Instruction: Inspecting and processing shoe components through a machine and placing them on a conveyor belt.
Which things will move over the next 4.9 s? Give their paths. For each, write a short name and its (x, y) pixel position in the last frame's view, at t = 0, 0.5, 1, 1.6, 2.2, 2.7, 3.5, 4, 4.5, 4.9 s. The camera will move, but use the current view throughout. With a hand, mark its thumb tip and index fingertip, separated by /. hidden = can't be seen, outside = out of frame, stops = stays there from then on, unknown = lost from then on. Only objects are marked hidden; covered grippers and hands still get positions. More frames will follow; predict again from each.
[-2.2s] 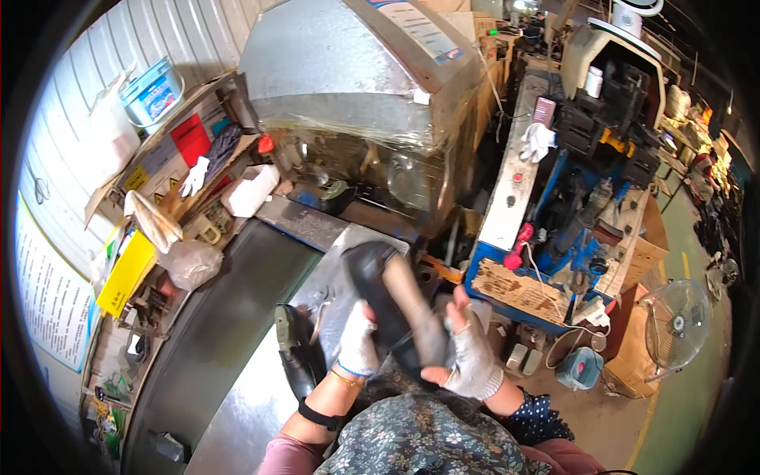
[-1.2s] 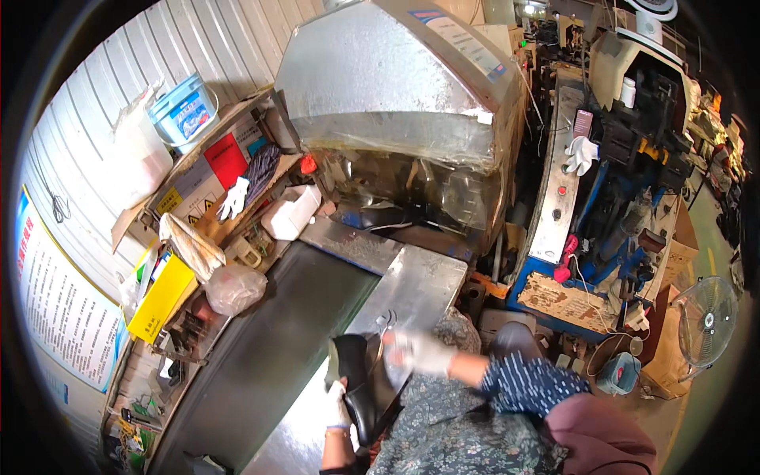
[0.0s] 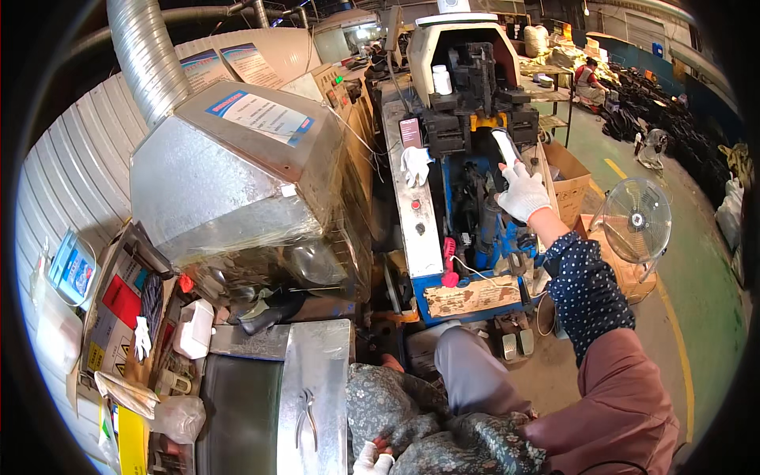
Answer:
black leather shoe on a green last: (503, 154) hidden hidden hidden hidden (505, 186) stops
black leather shoe on a green last: hidden hidden hidden outside outside (372, 458) (372, 448) (383, 444) (388, 441) (368, 435)
left hand: (387, 456)/(383, 441) (353, 462)/(340, 454) outside outside outside (381, 426)/(355, 407) (369, 415)/(347, 401) (369, 421)/(358, 410) (368, 413)/(356, 403) (348, 421)/(354, 414)

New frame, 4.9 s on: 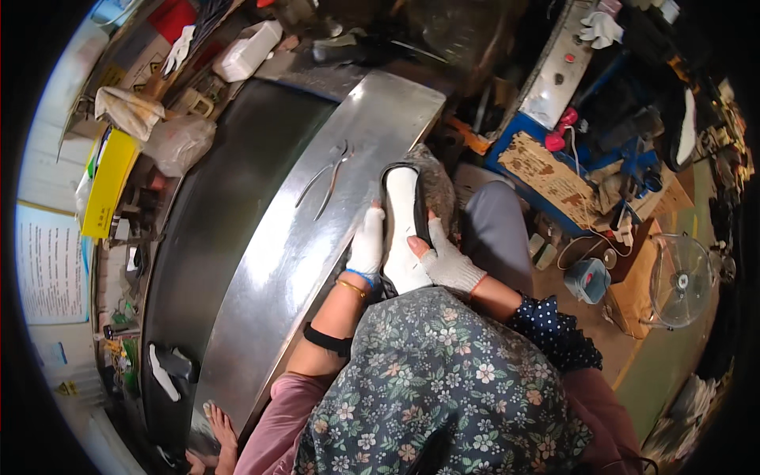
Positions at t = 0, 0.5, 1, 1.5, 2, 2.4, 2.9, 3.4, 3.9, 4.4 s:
black leather shoe on a green last: (682, 126) (682, 126) (682, 126) (682, 126) (689, 112) (648, 104) (446, 299) (411, 84) (387, 50) (387, 50)
black leather shoe on a green last: (404, 232) (407, 226) (403, 240) (390, 235) (295, 234) (295, 234) (295, 234) (293, 235) (490, 154) (693, 103)
left hand: (384, 202)/(390, 198) (378, 234)/(374, 239) (386, 219)/(380, 228) (385, 276)/(373, 244) (328, 286)/(324, 273) (428, 251)/(433, 231) (433, 285)/(432, 256) (298, 235)/(277, 223) (418, 252)/(405, 199) (370, 268)/(378, 249)
right hand: (409, 243)/(434, 210) (411, 229)/(432, 208) (403, 248)/(428, 213) (398, 233)/(421, 202) (670, 128)/(688, 123) (632, 160)/(668, 134) (468, 307)/(447, 273) (418, 88)/(418, 76) (517, 190)/(506, 152) (685, 131)/(697, 116)

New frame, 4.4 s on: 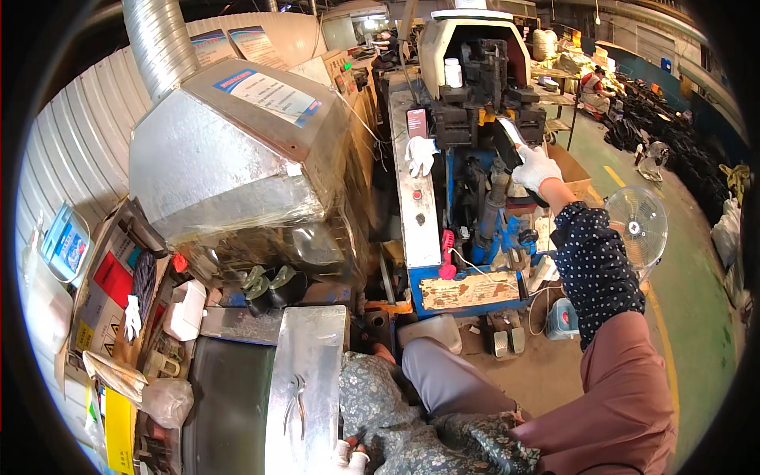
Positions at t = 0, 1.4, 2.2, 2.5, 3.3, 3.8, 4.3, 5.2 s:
black leather shoe on a green last: (508, 145) hidden hidden hidden (515, 174) stops
black leather shoe on a green last: outside outside outside outside (368, 442) (365, 445) (364, 435) (379, 430)
left hand: (360, 455)/(358, 440) outside outside outside (339, 415)/(335, 411) (361, 412)/(330, 396) (356, 400)/(338, 384) (365, 402)/(353, 385)

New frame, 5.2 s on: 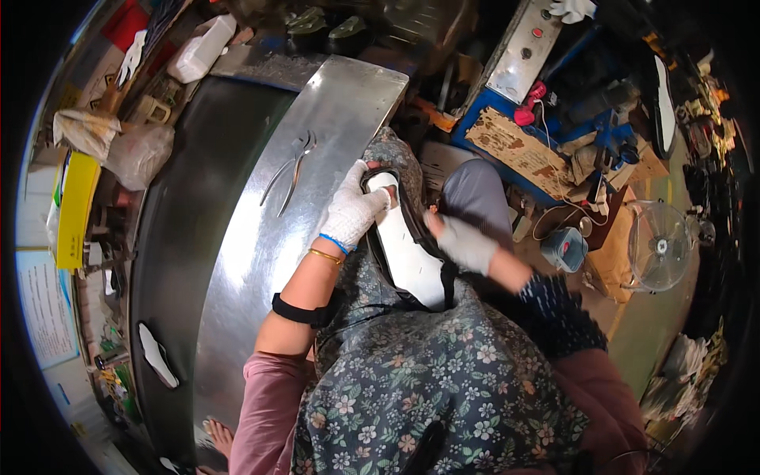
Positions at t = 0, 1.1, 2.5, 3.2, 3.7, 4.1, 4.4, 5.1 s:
black leather shoe on a green last: (661, 104) (661, 104) (661, 104) (661, 104) (660, 89) (465, 111) (425, 265) (403, 43)
black leather shoe on a green last: (406, 243) (377, 213) (229, 276) (248, 262) (248, 269) stops
left hand: (384, 196)/(378, 170) (358, 225)/(341, 236) (298, 316)/(268, 291) (337, 293)/(332, 277) (368, 284)/(361, 273) (372, 156)/(392, 134) (408, 274)/(385, 242) (249, 262)/(215, 272)
right hand: (415, 217)/(407, 221) (389, 207)/(387, 200) (345, 225)/(344, 219) (584, 85)/(590, 83) (654, 116)/(672, 101) (483, 239)/(523, 137) (453, 288)/(407, 241) (350, 98)/(364, 79)

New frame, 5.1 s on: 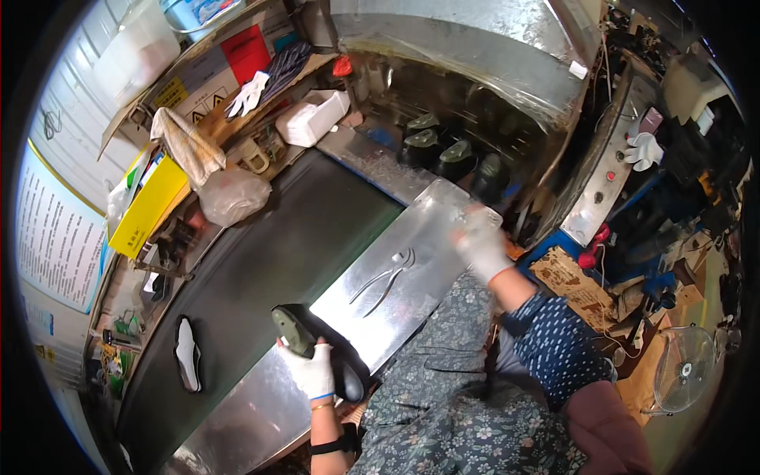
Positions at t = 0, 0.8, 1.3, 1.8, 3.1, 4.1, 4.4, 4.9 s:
black leather shoe on a green last: (318, 351) (519, 228) (610, 243) (706, 222) hidden hidden hidden hidden
black leather shoe on a green last: (188, 354) (188, 354) (188, 354) (188, 354) (188, 354) (207, 333) (284, 332) (446, 373)
left hand: (320, 344)/(282, 340) (511, 256)/(504, 233) (495, 379)/(505, 364) (472, 375)/(480, 365) (263, 366)/(249, 361) (225, 362)/(226, 361) (264, 364)/(268, 360) (348, 360)/(326, 345)
right hand: (455, 232)/(468, 215) (509, 261)/(510, 236) (605, 316)/(635, 263) (702, 256)/(709, 231) unknown

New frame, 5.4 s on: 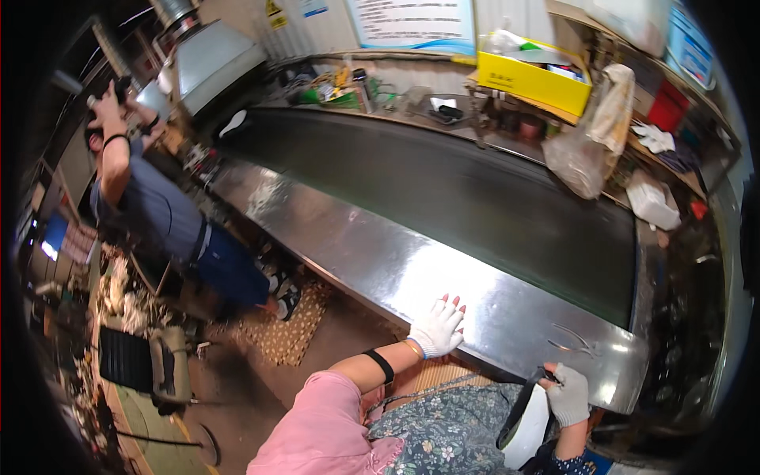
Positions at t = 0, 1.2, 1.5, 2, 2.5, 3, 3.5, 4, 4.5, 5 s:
black leather shoe on a green last: (527, 422) (532, 420) (532, 422) (531, 424) (533, 423) (536, 415) (537, 422) (551, 458) (540, 455) (536, 452)
left hand: (461, 331)/(462, 307) (461, 333)/(463, 310) (461, 333)/(463, 310) (461, 332)/(464, 308) (461, 334)/(464, 309) (462, 331)/(462, 308) (502, 353)/(505, 341) (587, 425)/(583, 438) (560, 428)/(575, 414) (556, 423)/(566, 408)
right hand: (544, 384)/(550, 369) (565, 393)/(573, 375) (566, 393)/(574, 374) (564, 395)/(573, 378) (565, 396)/(574, 378) (569, 388)/(575, 372) (564, 405)/(575, 389) (561, 464)/(581, 448) (534, 465)/(533, 460) (537, 440)/(540, 445)

